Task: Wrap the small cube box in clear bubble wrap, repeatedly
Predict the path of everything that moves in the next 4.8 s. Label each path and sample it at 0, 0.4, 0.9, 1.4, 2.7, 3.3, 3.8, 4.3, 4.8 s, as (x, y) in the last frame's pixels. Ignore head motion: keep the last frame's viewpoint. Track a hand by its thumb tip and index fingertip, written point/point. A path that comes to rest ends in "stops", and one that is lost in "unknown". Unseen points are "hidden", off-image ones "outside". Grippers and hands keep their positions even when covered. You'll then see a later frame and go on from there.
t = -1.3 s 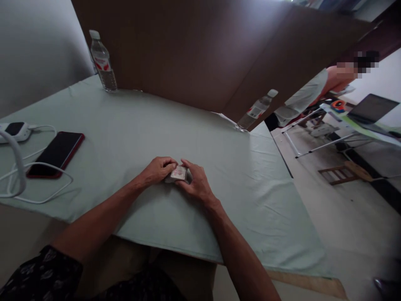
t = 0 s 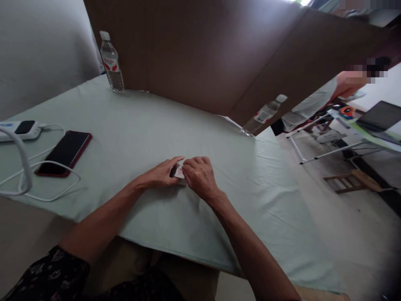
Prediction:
small cream cube box with red logo: (179, 171) (183, 174) (185, 172) (183, 180) (184, 179) (184, 179) (184, 179) (182, 177) (225, 177)
clear bubble wrap sheet: (179, 171) (184, 168) (187, 164) (185, 168) (187, 167) (184, 165) (183, 170) (183, 170) (181, 177)
left hand: (178, 181)/(184, 158) (180, 179)/(184, 151) (181, 174)/(184, 155) (184, 172)/(181, 172) (183, 167)/(175, 166) (159, 156)/(160, 153) (173, 152)/(176, 148) (170, 179)/(182, 161) (174, 189)/(181, 159)
right hand: (184, 169)/(182, 173) (189, 152)/(186, 156) (204, 141)/(199, 144) (192, 153)/(192, 150) (200, 160)/(199, 163) (210, 160)/(214, 153) (195, 185)/(190, 178) (185, 186)/(186, 169) (223, 178)/(229, 168)

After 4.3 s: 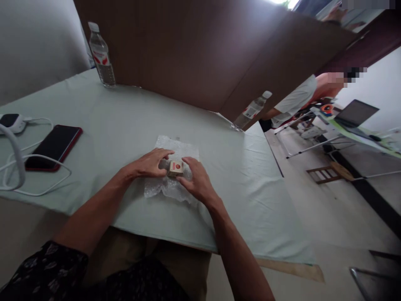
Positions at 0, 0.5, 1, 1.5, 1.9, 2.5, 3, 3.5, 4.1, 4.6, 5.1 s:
small cream cube box with red logo: (175, 169) (216, 168) (217, 169) (217, 172) (211, 166) (176, 166) (175, 166) (176, 167) (176, 167) (176, 170) (174, 170)
clear bubble wrap sheet: (172, 174) (174, 169) (174, 167) (175, 169) (175, 168) (173, 166) (172, 165) (177, 156) stops
left hand: (164, 171)/(175, 154) (168, 181)/(175, 153) (167, 181)/(173, 155) (165, 184)/(173, 156) (166, 184)/(173, 156) (164, 183)/(173, 154) (162, 169)/(173, 158) (174, 172)/(174, 161) (176, 163)/(173, 166) stops
right hand: (178, 177)/(179, 161) (214, 170)/(220, 161) (175, 199)/(181, 171) (208, 171)/(210, 162) (206, 169)/(211, 158) (174, 173)/(174, 158) (178, 197)/(175, 193) (184, 163)/(182, 165) (182, 163)/(180, 165) (182, 163)/(181, 165) (173, 172)/(172, 171)

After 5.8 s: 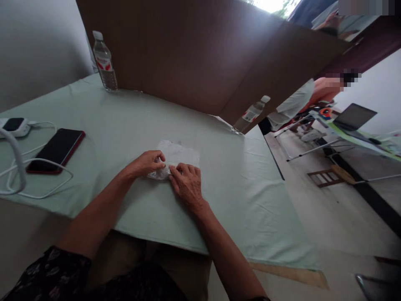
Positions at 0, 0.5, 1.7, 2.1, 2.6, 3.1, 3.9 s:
clear bubble wrap sheet: (176, 160) (172, 159) (181, 158) (184, 158) (187, 164) stops
left hand: (165, 165)/(164, 162) (162, 165)/(149, 169) (168, 163)/(167, 164) (171, 168)/(175, 168) (176, 169)/(178, 167) (176, 169)/(179, 167) (175, 170)/(179, 163)
right hand: (170, 175)/(170, 167) (170, 175)/(170, 167) (170, 175)/(170, 168) (176, 175)/(173, 172) (190, 170)/(198, 164) (188, 171)/(194, 158) (186, 166)/(197, 151)

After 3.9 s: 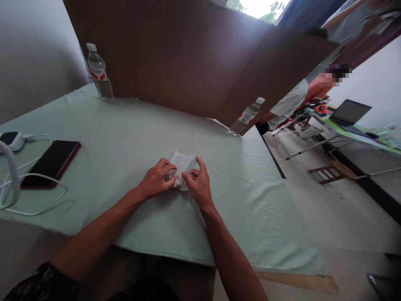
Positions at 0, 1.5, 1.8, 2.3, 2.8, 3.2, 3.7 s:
clear bubble wrap sheet: (182, 169) (179, 169) (179, 170) (179, 168) (179, 177) (175, 182) (178, 171)
left hand: (173, 177)/(176, 170) (175, 179)/(176, 167) (176, 179)/(181, 167) (177, 180)/(181, 174) (177, 180)/(176, 166) (178, 180)/(176, 175) (177, 178)/(173, 160)
right hand: (183, 172)/(194, 157) (192, 172)/(192, 165) (178, 162)/(181, 161) (180, 159)/(180, 159) (180, 174)/(179, 175) (183, 178)/(178, 179) (187, 188)/(190, 188)

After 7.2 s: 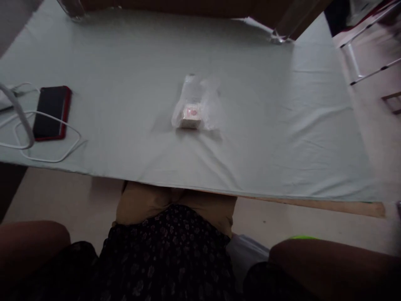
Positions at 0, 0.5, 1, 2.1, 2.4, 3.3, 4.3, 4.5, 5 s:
small cream cube box with red logo: (190, 117) (190, 117) (193, 120) (195, 120) (197, 120) (193, 125) stops

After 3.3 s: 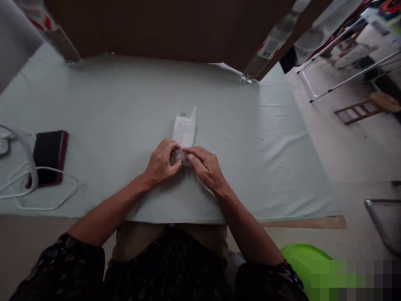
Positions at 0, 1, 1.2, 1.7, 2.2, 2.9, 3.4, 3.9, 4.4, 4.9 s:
clear bubble wrap sheet: (184, 139) (183, 136) (183, 137) (183, 135) (182, 137) (184, 139) (185, 139) (180, 157) (183, 153) (179, 154)
left hand: (177, 156)/(179, 149) (178, 154)/(178, 148) (178, 154)/(179, 149) (181, 152)/(180, 148) (181, 151)/(182, 148) (181, 155)/(190, 145) (179, 153)/(178, 143) (177, 156)/(175, 152) (180, 163)/(181, 150) (180, 155)/(181, 150)
right hand: (189, 153)/(178, 152) (189, 155)/(186, 149) (188, 156)/(185, 149) (187, 157)/(182, 150) (187, 159)/(181, 151) (181, 136)/(185, 138) (179, 137)/(178, 141) (181, 174)/(175, 151) (184, 151)/(181, 149) (184, 155)/(183, 150)

